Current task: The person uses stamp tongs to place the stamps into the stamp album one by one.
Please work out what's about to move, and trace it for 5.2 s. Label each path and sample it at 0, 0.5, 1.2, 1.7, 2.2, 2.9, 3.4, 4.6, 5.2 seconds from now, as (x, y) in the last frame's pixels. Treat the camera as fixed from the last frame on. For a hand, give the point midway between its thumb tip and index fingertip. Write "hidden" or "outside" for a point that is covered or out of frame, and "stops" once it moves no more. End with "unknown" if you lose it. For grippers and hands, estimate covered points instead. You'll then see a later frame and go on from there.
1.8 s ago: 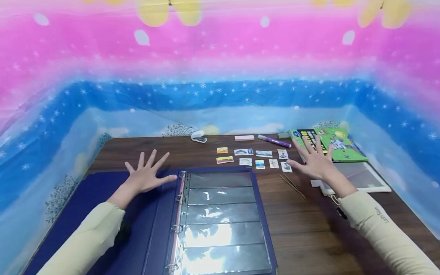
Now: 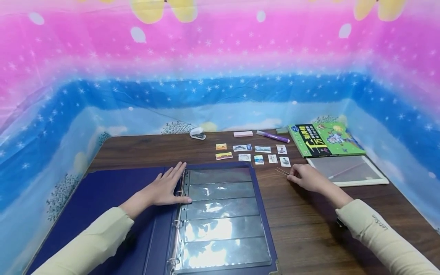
metal stamp tongs: (285, 173) (282, 169) (283, 156) (281, 149) (248, 142) (232, 145) (232, 146) (225, 145) (224, 151)
small orange stamp: (221, 146) (221, 146) (221, 146) (221, 146) (221, 146) (221, 146) (221, 146) (215, 146) (213, 151)
left hand: (186, 179) (187, 179) (187, 178) (191, 177) (198, 178) (200, 179) stops
right hand: (283, 175) (278, 168) (280, 156) (273, 148) (243, 142) (227, 145) (227, 146) (222, 145) (221, 150)

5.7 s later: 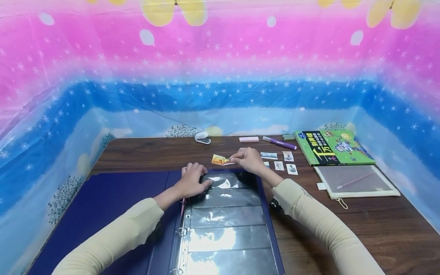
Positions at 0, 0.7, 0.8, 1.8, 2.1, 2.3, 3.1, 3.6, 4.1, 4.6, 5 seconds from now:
metal stamp tongs: (230, 160) (226, 164) (225, 164) (216, 176) (214, 178) (215, 177) (225, 163) (242, 156) stops
small orange stamp: (219, 160) (213, 165) (212, 168) (206, 181) (205, 182) (205, 183) stops
right hand: (226, 158) (221, 161) (220, 163) (213, 173) (211, 176) (211, 176) (221, 162) (237, 155) stops

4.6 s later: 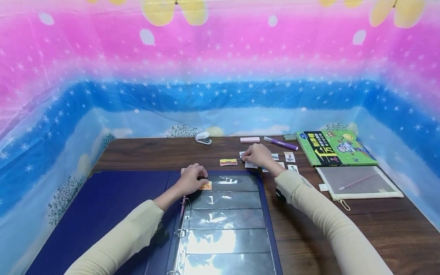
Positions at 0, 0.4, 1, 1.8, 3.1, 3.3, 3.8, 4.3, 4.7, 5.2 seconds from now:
metal stamp tongs: (241, 159) (241, 157) (237, 169) (239, 177) (259, 155) (263, 154) (277, 161) (276, 162) (277, 158) (254, 160)
wide yellow and red stamp: (228, 162) (227, 159) (222, 173) (224, 185) stops
small blue and white stamp: (266, 167) (266, 167) (266, 167) (266, 167) (266, 167) (266, 167) (266, 167) (266, 167) (267, 162) (243, 164)
left hand: (204, 178) (204, 178) (205, 177) (205, 177) (207, 178) (207, 177) (212, 177) (223, 178) stops
right hand: (238, 157) (237, 155) (234, 167) (235, 174) (253, 155) (260, 155) (271, 161) (269, 162) (271, 157) (250, 158)

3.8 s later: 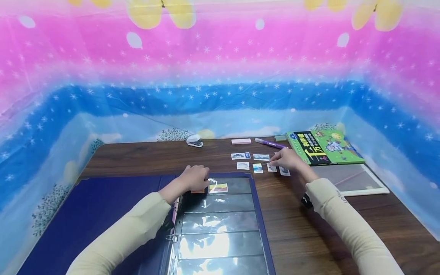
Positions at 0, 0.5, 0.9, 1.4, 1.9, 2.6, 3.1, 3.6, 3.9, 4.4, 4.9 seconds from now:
metal stamp tongs: (269, 162) (267, 163) (268, 159) (245, 161) (244, 167) (241, 167) (242, 172) (245, 175) (248, 175) (242, 174) (243, 177)
small blue and white stamp: (258, 168) (258, 168) (258, 164) (234, 166) (233, 171) (231, 172) (233, 178) (237, 181) (238, 181) (234, 181) (236, 184)
left hand: (204, 180) (215, 180) stops
right hand: (263, 162) (261, 163) (262, 158) (242, 160) (239, 165) (236, 165) (238, 170) (241, 172) (243, 172) (238, 171) (239, 174)

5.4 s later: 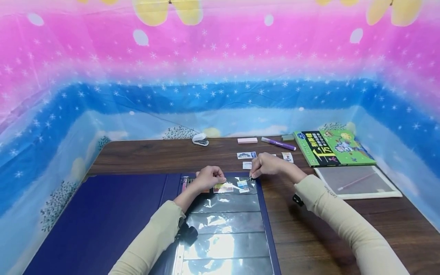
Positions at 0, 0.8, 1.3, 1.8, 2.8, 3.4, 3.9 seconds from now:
metal stamp tongs: (250, 178) (266, 158) (262, 163) (262, 163) (259, 162) (255, 151) (227, 171)
white stamp with pale gray picture: (247, 165) (247, 165) (247, 165) (247, 165) (248, 165) (242, 154) (214, 176)
left hand: (220, 178) (222, 172) (219, 163) (194, 202) (200, 200) (200, 198) (203, 196)
right hand: (246, 175) (260, 158) (257, 161) (257, 161) (254, 160) (249, 152) (224, 170)

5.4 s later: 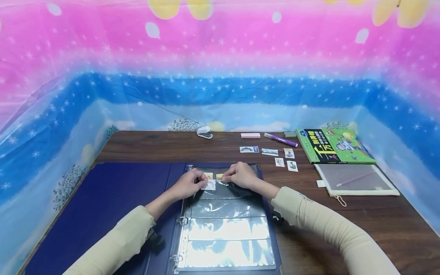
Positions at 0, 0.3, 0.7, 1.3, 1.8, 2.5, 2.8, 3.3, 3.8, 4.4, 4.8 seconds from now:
metal stamp tongs: (221, 180) (220, 182) (220, 181) (222, 179) (216, 181) (229, 167) (261, 153) (267, 149) (262, 148) (262, 150) (262, 146)
right hand: (218, 177) (216, 179) (217, 178) (219, 176) (213, 179) (226, 166) (256, 152) (262, 149) (257, 147) stops

